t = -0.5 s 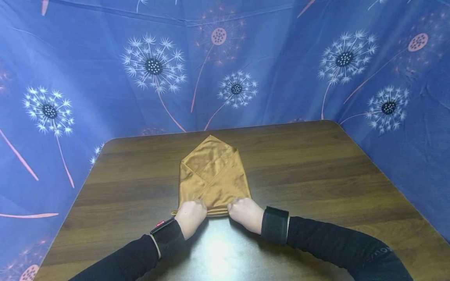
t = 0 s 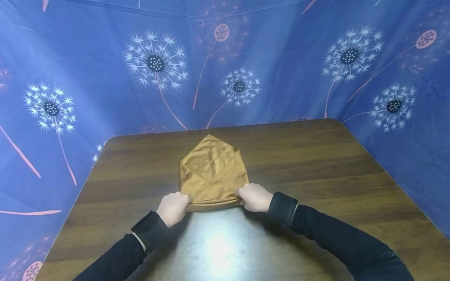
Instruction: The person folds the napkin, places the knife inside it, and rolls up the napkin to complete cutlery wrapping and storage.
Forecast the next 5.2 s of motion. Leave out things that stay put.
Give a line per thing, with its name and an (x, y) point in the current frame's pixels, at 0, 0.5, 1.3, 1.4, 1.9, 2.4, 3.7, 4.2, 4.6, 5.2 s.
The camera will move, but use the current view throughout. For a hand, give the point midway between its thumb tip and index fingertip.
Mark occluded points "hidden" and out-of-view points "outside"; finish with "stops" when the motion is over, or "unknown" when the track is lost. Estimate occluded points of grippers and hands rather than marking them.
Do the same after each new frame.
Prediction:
gold satin napkin: (213, 176) (211, 176) (212, 174) (211, 174) (211, 172) (211, 171) (212, 170) (211, 169) stops
left hand: (187, 209) (190, 205) (194, 209) (195, 209) (194, 204) (196, 201) (200, 198) (208, 198) (210, 195) (208, 188)
right hand: (247, 205) (245, 198) (244, 202) (244, 201) (244, 198) (244, 195) (236, 200) (236, 195) (232, 194) (229, 184)

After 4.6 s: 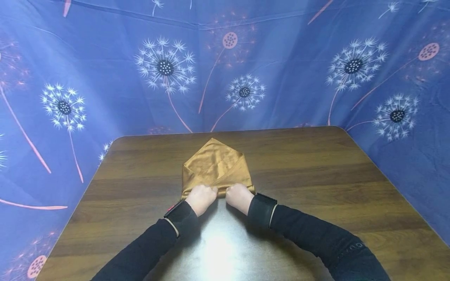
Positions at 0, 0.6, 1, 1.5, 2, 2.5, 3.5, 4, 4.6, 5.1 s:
left hand: (214, 196) (212, 190) (211, 188) (215, 187) (218, 188) (219, 186) (219, 183) (218, 181) (217, 180) (217, 177)
right hand: (234, 197) (233, 187) (230, 186) (226, 186) (231, 186) (232, 185) (230, 181) (231, 181) (231, 178) (229, 178)

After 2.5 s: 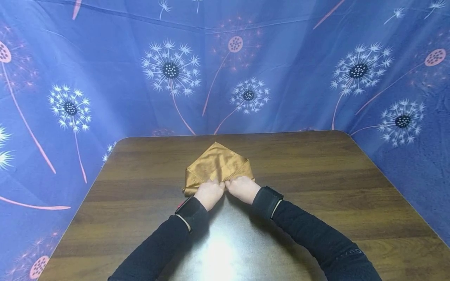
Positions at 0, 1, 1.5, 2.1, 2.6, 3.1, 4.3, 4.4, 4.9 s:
left hand: (222, 189) (222, 186) (221, 184) (221, 183) (220, 180) (220, 187) stops

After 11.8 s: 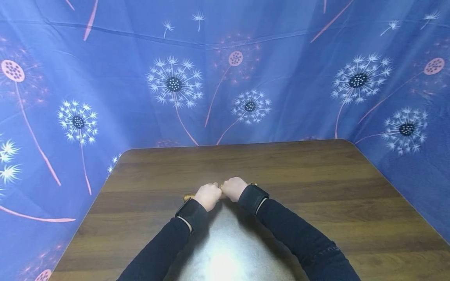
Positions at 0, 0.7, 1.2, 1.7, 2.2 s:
gold satin napkin: (221, 194) (221, 190) (222, 188) (222, 186) (224, 173)
left hand: (220, 200) (220, 190) (222, 186) (224, 188) (225, 175)
right hand: (232, 195) (230, 192) (232, 190) (233, 188) (234, 174)

